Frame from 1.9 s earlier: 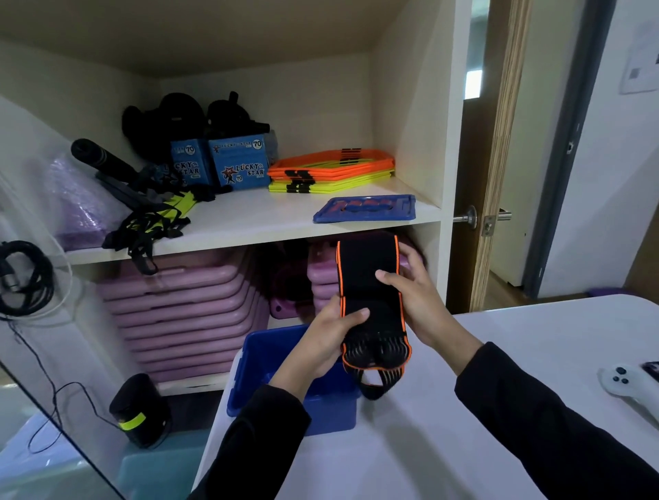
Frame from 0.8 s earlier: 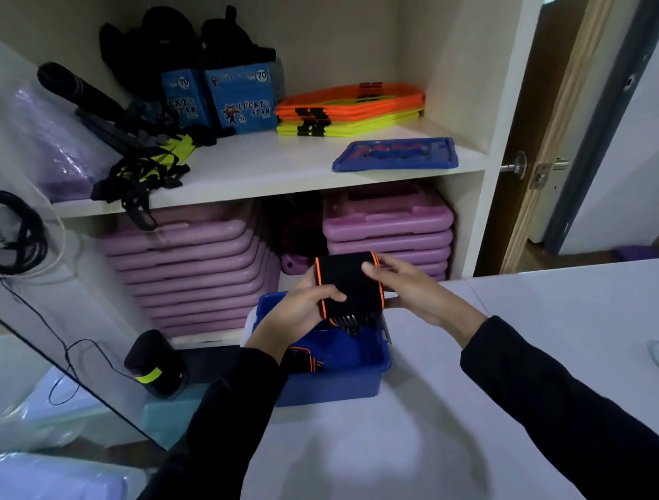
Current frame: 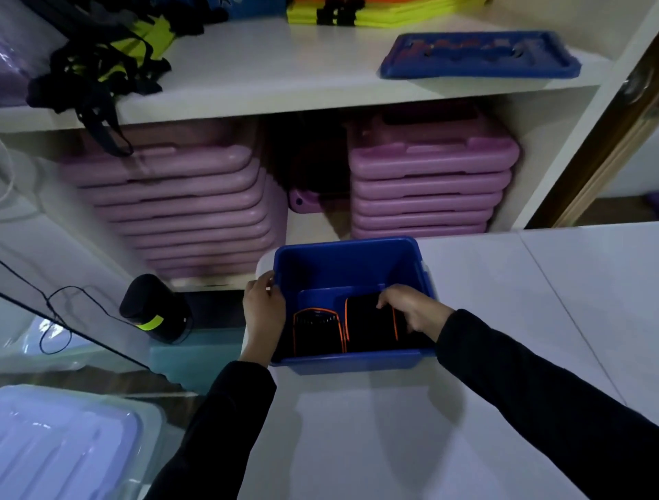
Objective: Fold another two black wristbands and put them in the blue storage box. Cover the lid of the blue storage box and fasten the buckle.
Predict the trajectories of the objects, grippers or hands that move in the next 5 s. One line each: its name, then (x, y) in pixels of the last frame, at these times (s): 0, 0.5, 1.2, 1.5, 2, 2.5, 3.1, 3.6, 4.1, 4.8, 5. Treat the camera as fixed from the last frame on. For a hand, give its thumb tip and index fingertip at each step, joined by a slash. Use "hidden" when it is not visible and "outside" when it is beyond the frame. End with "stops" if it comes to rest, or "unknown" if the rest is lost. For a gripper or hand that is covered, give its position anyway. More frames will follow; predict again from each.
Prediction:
black wristband with orange trim: (371, 324) (380, 339) (378, 336) (376, 336) (384, 330) (384, 330) (384, 330) (384, 330) (384, 330) hidden hidden
blue storage box lid with handle: (479, 56) (479, 56) (479, 56) (479, 56) (479, 56) (484, 43) (482, 46) (475, 60) (386, 159) (348, 295) (349, 298)
left hand: (270, 289)/(271, 274) (274, 288)/(273, 272) (272, 291)/(273, 274) (274, 291)/(273, 274) (287, 248)/(276, 236) (421, 76)/(433, 41) (410, 95)/(424, 82) (364, 52)/(365, 46) (280, 162)/(281, 140) (252, 323)/(267, 291) (253, 327)/(265, 294)
right hand: (382, 306)/(377, 301) (390, 327)/(386, 329) (385, 323)/(374, 317) (389, 319)/(375, 313) (421, 226)/(414, 228) (560, 81)/(577, 53) (567, 58)/(575, 57) (578, 79)/(574, 74) (501, 188)/(489, 178) (439, 331)/(426, 312) (440, 334)/(427, 316)

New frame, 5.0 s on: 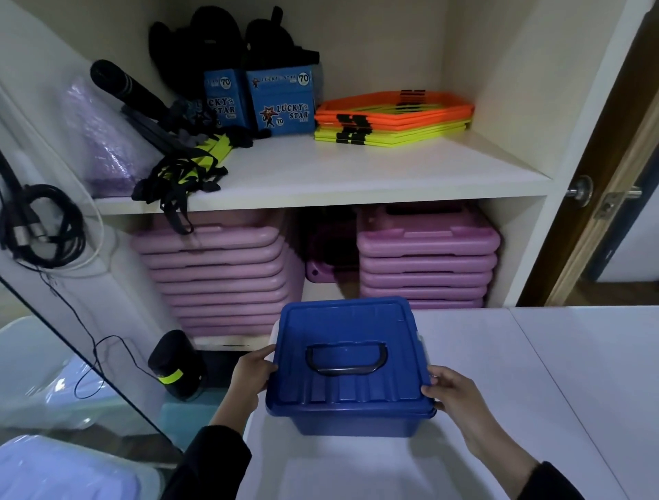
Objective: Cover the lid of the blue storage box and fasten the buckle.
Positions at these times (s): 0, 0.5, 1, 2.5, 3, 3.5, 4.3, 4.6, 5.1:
left hand: (266, 378)/(279, 350) (271, 373)/(284, 347) (274, 374)/(285, 353) (280, 375)/(272, 366) (280, 377)/(275, 378) (277, 369)/(275, 378) (285, 367)/(282, 348) (286, 361)/(285, 351) (281, 362)/(283, 361)
right hand: (426, 392)/(414, 376) (430, 398)/(417, 382) (429, 396)/(417, 376) (418, 362)/(409, 363) (410, 367)/(407, 368) stops

